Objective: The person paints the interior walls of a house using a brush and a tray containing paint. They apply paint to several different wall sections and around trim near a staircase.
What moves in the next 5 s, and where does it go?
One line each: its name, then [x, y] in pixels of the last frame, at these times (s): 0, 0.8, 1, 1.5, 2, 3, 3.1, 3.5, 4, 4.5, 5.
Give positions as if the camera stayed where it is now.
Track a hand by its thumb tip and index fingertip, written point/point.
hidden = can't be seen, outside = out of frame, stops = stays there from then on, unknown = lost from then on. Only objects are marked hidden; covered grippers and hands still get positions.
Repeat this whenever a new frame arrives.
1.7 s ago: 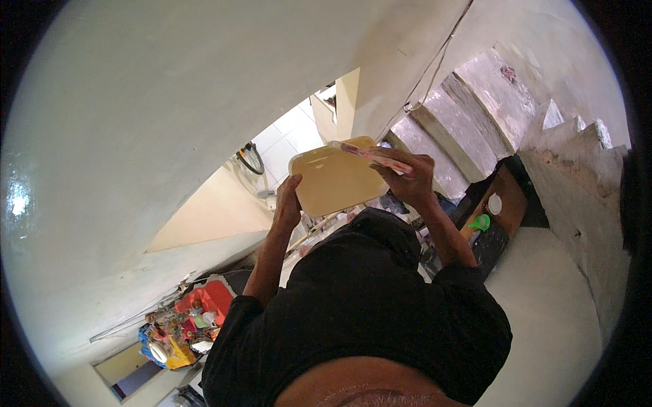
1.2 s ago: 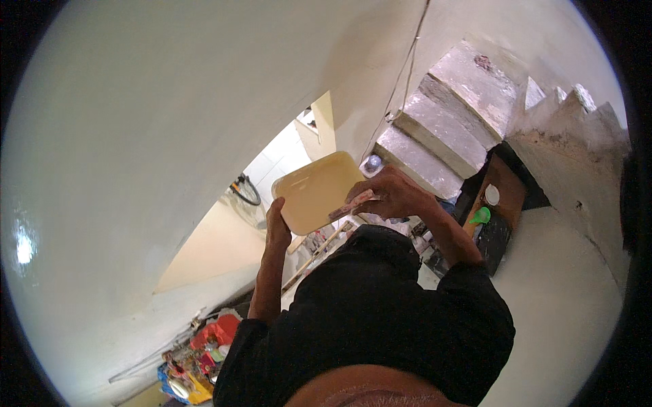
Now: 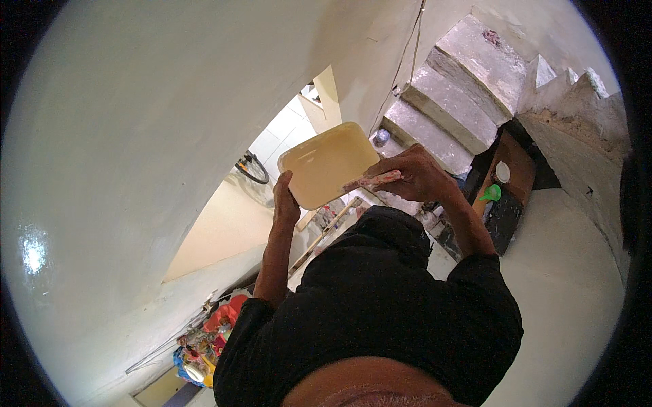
rectangular plastic paint tray: [329, 165] [333, 171] [330, 166] [319, 169] [308, 180] [308, 179] [309, 178] [305, 179] stops
paintbrush with paint-stained red handle: [365, 183] [364, 141] [356, 168] [424, 63] [421, 20] [378, 47] [373, 56] [425, 17] [380, 47] [439, 4] [374, 37]
left hand: [285, 172]/[300, 165] [290, 177]/[304, 169] [289, 172]/[305, 165] [281, 177]/[294, 167] [273, 185]/[283, 176] [274, 182]/[282, 174] [274, 181]/[284, 173] [270, 184]/[279, 176] [270, 186]/[278, 178] unknown
right hand: [377, 188]/[372, 177] [369, 149]/[370, 136] [367, 172]/[366, 163] [445, 67]/[439, 67] [424, 24]/[425, 23] [387, 57]/[385, 53] [386, 61]/[384, 57] [436, 22]/[433, 21] [389, 53]/[387, 49] [442, 6]/[442, 4] [390, 41]/[388, 39]

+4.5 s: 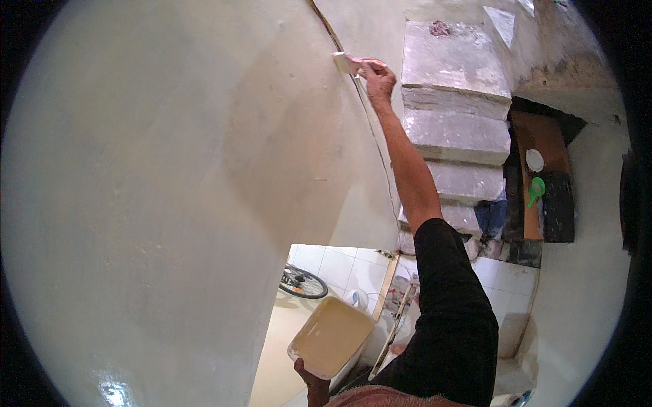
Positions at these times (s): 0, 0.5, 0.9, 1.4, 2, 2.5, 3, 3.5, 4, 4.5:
rectangular plastic paint tray: [331, 340] [332, 340] [332, 338] [332, 339] [334, 338] [338, 339] [333, 375] [314, 403] [313, 399] [328, 358]
paintbrush with paint-stained red handle: [358, 65] [308, 194] [359, 85] [305, 174] [308, 129] [342, 63] [292, 307] [297, 270] [278, 376] [301, 378]
right hand: [362, 64]/[360, 62] [327, 184]/[324, 182] [363, 89]/[361, 86] [329, 162]/[326, 161] [324, 130]/[316, 127] [357, 62]/[354, 58] [311, 304]/[306, 305] [317, 272]/[309, 272] [290, 378]/[282, 374] [302, 382]/[308, 369]

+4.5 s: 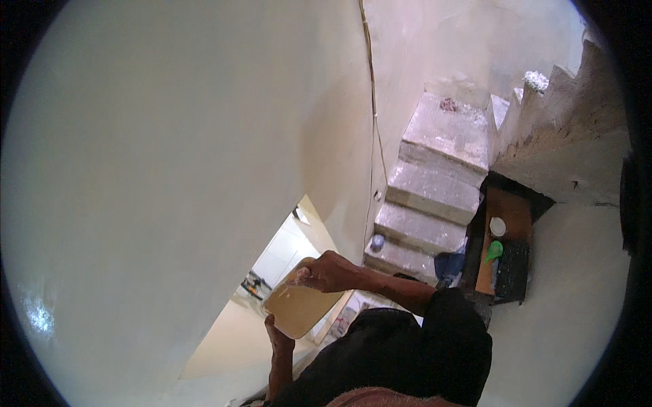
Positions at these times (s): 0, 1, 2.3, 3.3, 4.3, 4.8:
rectangular plastic paint tray: [304, 300] [323, 282] [322, 283] [323, 270] stops
paintbrush with paint-stained red handle: [296, 279] [326, 261] [322, 300] [335, 284] [344, 273] [359, 169]
left hand: [271, 313]/[283, 300] [286, 296]/[299, 291] [285, 292]/[302, 286] [289, 279]/[303, 272] [292, 275]/[307, 270] [289, 280]/[303, 272]
right hand: [300, 277]/[302, 275] [332, 266]/[329, 256] [333, 295]/[329, 290] [344, 279]/[341, 274] [353, 269]/[348, 264] [377, 162]/[373, 162]

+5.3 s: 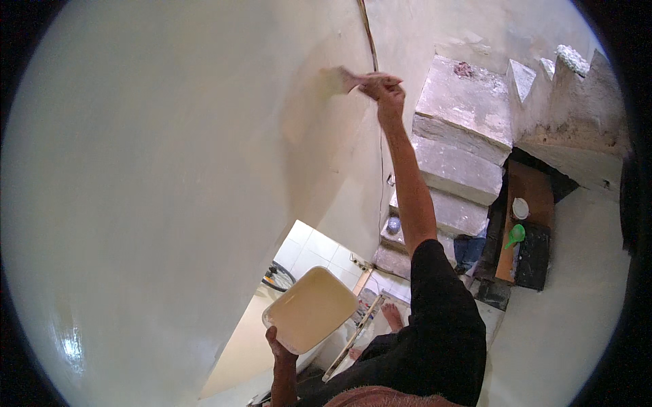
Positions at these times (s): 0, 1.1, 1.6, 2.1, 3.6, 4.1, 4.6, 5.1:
rectangular plastic paint tray: [311, 310] [312, 309] [312, 311] [312, 309] [309, 310] [324, 304] [324, 306] [318, 313]
paintbrush with paint-stained red handle: [356, 80] [386, 62] [284, 192] [366, 83] [289, 293] [300, 311] [296, 313] [294, 317]
left hand: [272, 328]/[285, 309] [275, 325]/[286, 308] [276, 326]/[288, 309] [276, 326]/[287, 308] [275, 322]/[289, 310] [287, 316]/[302, 307] [287, 319]/[302, 308] [281, 324]/[296, 316]
right hand: [373, 80]/[369, 79] [389, 63]/[388, 62] [302, 191]/[298, 188] [370, 87]/[368, 85] [299, 293]/[294, 285] [309, 313]/[303, 304] [308, 319]/[296, 308] [307, 324]/[295, 315]

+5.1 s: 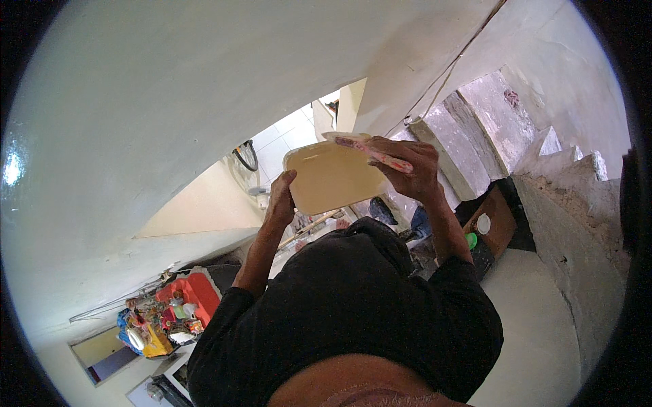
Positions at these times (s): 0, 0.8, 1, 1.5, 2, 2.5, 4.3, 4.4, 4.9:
rectangular plastic paint tray: [334, 176] [272, 208] [273, 204] [266, 215] [259, 214] [260, 217] [272, 210] [276, 209] [287, 198]
paintbrush with paint-stained red handle: [365, 149] [335, 100] [391, 81] [312, 111] [350, 115] [371, 82] [434, 53] [452, 43] [366, 43]
left hand: [290, 171]/[304, 171] [233, 219]/[248, 210] [235, 215]/[249, 207] [228, 225]/[243, 214] [222, 223]/[237, 213] [222, 228]/[239, 215] [235, 221]/[250, 213] [238, 221]/[249, 207] [247, 204]/[264, 193]
right hand: [372, 164]/[372, 145] [356, 109]/[352, 104] [403, 96]/[403, 91] [332, 118]/[331, 114] [346, 123]/[346, 115] [385, 94]/[382, 90] [408, 74]/[407, 72] [449, 55]/[450, 46] [374, 52]/[374, 50]

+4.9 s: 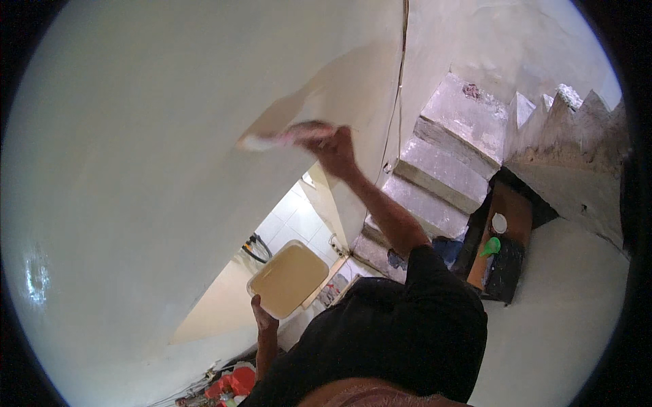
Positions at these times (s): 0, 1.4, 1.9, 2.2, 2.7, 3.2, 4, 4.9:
rectangular plastic paint tray: [288, 280] [299, 268] [289, 272] [284, 273] [303, 265] [331, 266] [323, 264] [322, 260]
paintbrush with paint-stained red handle: [286, 138] [337, 94] [372, 62] [361, 63] [314, 231] [312, 265] [312, 265] [332, 236]
left hand: [255, 293]/[268, 281] [267, 285]/[277, 271] [261, 289]/[270, 275] [255, 290]/[267, 279] [266, 278]/[281, 267] [295, 277]/[306, 271] [287, 275]/[299, 266] [289, 275]/[298, 265]
right hand: [295, 142]/[295, 140] [351, 95]/[350, 94] [386, 63]/[385, 59] [359, 63]/[358, 59] [324, 236]/[320, 228] [328, 271]/[316, 262] [324, 272]/[314, 261] [333, 225]/[339, 226]

